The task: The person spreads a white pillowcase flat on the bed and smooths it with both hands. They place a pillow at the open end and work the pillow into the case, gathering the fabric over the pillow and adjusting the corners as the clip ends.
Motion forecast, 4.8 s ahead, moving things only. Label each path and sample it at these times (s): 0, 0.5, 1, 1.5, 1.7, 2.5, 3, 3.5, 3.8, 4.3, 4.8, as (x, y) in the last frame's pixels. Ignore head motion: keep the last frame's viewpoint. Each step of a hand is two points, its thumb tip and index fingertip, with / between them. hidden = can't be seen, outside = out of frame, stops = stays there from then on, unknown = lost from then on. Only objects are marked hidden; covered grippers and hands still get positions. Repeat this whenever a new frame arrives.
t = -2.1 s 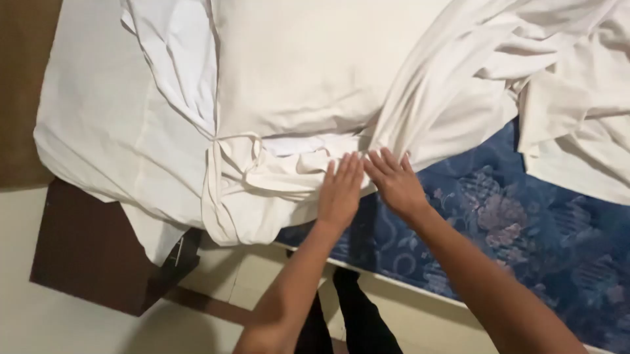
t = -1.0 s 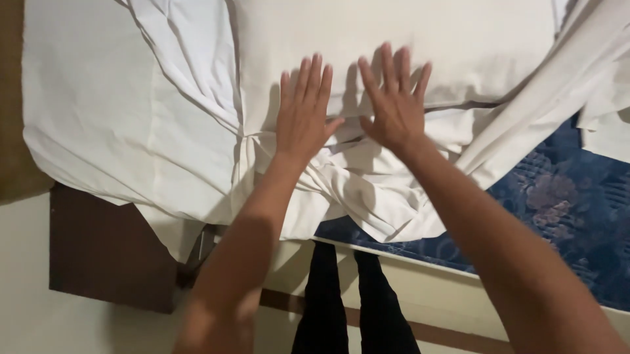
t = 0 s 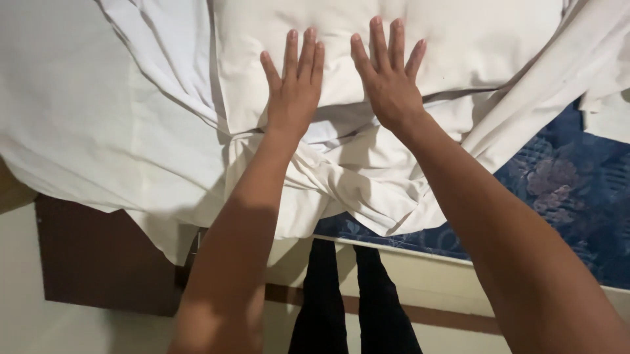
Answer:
white pillow: (379, 49) (348, 98) (331, 134) (336, 137) (338, 133) (329, 123) (165, 90) (130, 119) stops
off-white bed sheet: (517, 118) (517, 118) (517, 118) (517, 118) (517, 118) (517, 118) (517, 118) (517, 118) (405, 172) (425, 207) (418, 201)
left hand: (308, 74)/(317, 42) (281, 162)/(291, 133) (288, 227)/(272, 174) (335, 181)/(329, 132) (338, 161)/(339, 128) (288, 128)/(277, 115) (190, 145)/(163, 109) (281, 211)/(273, 167) (283, 213)/(278, 163) (279, 222)/(277, 194) (294, 265)/(289, 241)
right hand: (376, 76)/(358, 36) (355, 164)/(327, 127) (318, 205)/(314, 154) (342, 194)/(349, 125) (342, 166)/(345, 124) (307, 121)/(296, 112) (202, 131)/(196, 92) (292, 206)/(304, 153) (280, 214)/(283, 163) (300, 221)/(287, 194) (316, 267)/(295, 241)

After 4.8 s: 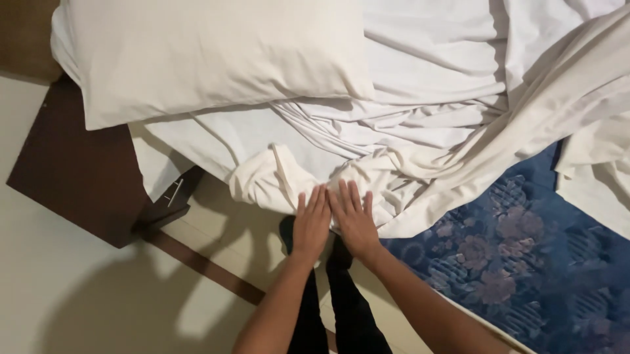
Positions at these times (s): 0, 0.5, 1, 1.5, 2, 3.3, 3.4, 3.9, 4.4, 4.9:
off-white bed sheet: (453, 172) (458, 181) (464, 171) (460, 167) (448, 175) (410, 188) (404, 189) (388, 176) (397, 187) (417, 235)
left hand: (324, 213)/(325, 191) (343, 246)/(340, 205) (378, 244)/(373, 203) (383, 210)/(379, 173) (377, 197)/(380, 175) (382, 254)/(374, 216) (383, 246)/(375, 206) (381, 234)/(377, 191) (372, 225)/(379, 201) (362, 292)/(377, 271)
right hand: (343, 218)/(332, 190) (349, 252)/(346, 205) (386, 236)/(391, 190) (386, 202)/(387, 162) (391, 195)/(387, 172) (387, 250)/(388, 205) (389, 251)/(384, 199) (383, 227)/(371, 191) (392, 226)/(382, 200) (380, 302)/(377, 273)

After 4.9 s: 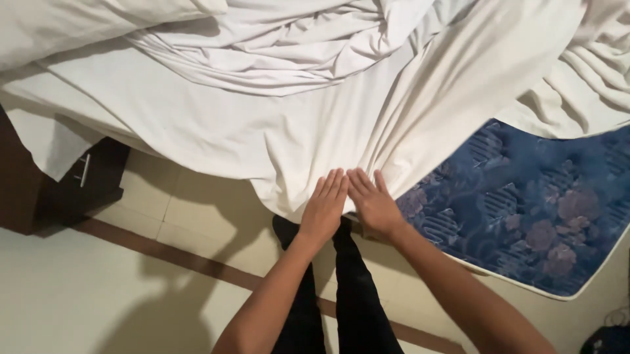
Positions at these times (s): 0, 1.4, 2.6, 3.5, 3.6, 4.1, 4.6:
off-white bed sheet: (369, 118) (386, 123) (394, 99) (527, 97) (535, 88) (555, 105) (624, 124)
left hand: (336, 202)/(345, 176) (369, 192)/(363, 157) (353, 204)/(359, 181) (372, 314)/(369, 262) (372, 312)/(370, 262) (387, 326)/(380, 276) outside/(452, 311)
right hand: (357, 210)/(348, 180) (375, 193)/(368, 155) (376, 209)/(362, 186) (377, 315)/(377, 262) (385, 316)/(379, 264) (401, 349)/(392, 297) outside/(479, 330)

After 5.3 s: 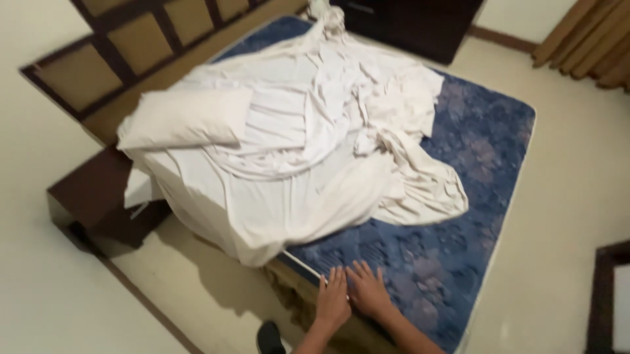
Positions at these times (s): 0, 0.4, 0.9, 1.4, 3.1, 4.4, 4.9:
off-white bed sheet: (320, 182) (320, 182) (320, 182) (320, 182) (344, 186) hidden (341, 190)
left hand: (346, 296)/(342, 270) (366, 310)/(358, 282) (361, 293)/(351, 264) (348, 266)/(346, 245) (323, 193)/(322, 176) unknown
right hand: (351, 292)/(348, 268) (370, 309)/(366, 283) (369, 295)/(365, 267) (361, 267)/(353, 244) (352, 184)/(350, 174) unknown

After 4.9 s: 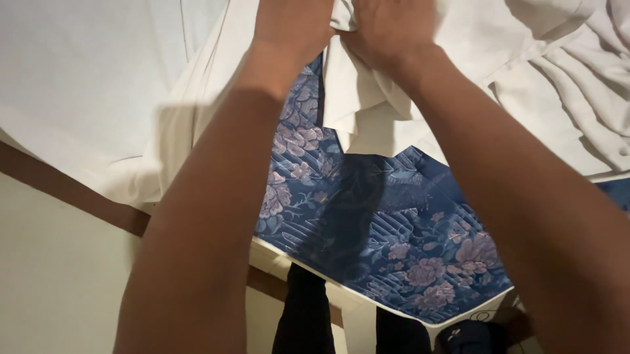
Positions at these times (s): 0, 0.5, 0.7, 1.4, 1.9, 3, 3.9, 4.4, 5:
off-white bed sheet: (345, 54) (341, 74) (339, 81) (360, 162) (342, 207) (325, 211) (313, 213) (332, 225) (348, 236)

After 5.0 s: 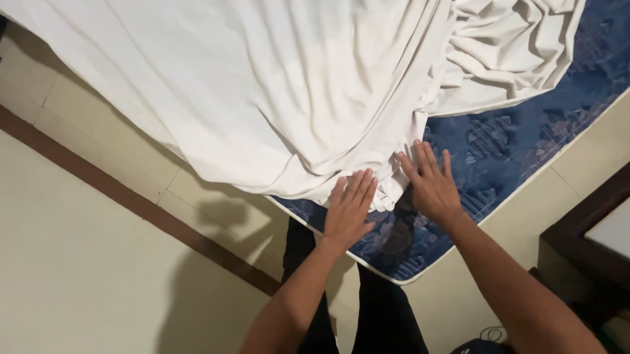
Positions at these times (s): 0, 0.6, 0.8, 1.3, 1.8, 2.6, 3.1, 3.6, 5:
off-white bed sheet: (330, 88) (326, 70) (308, 50) (303, 42) (323, 57) (344, 94) (351, 132) (338, 125) (316, 147)
left hand: (371, 215)/(371, 175) (331, 150)/(342, 121) (266, 82)/(262, 32) (308, 105)/(289, 42) (307, 74)/(314, 32) (345, 175)/(354, 145) (370, 237)/(363, 201) (331, 207)/(340, 185) (359, 292)/(358, 270)
right hand: (409, 183)/(399, 153) (370, 131)/(355, 118) (346, 45)/(328, 31) (339, 96)/(343, 27) (350, 73)/(327, 31) (388, 172)/(363, 141) (377, 249)/(367, 204) (349, 226)/(342, 190) (388, 279)/(365, 255)

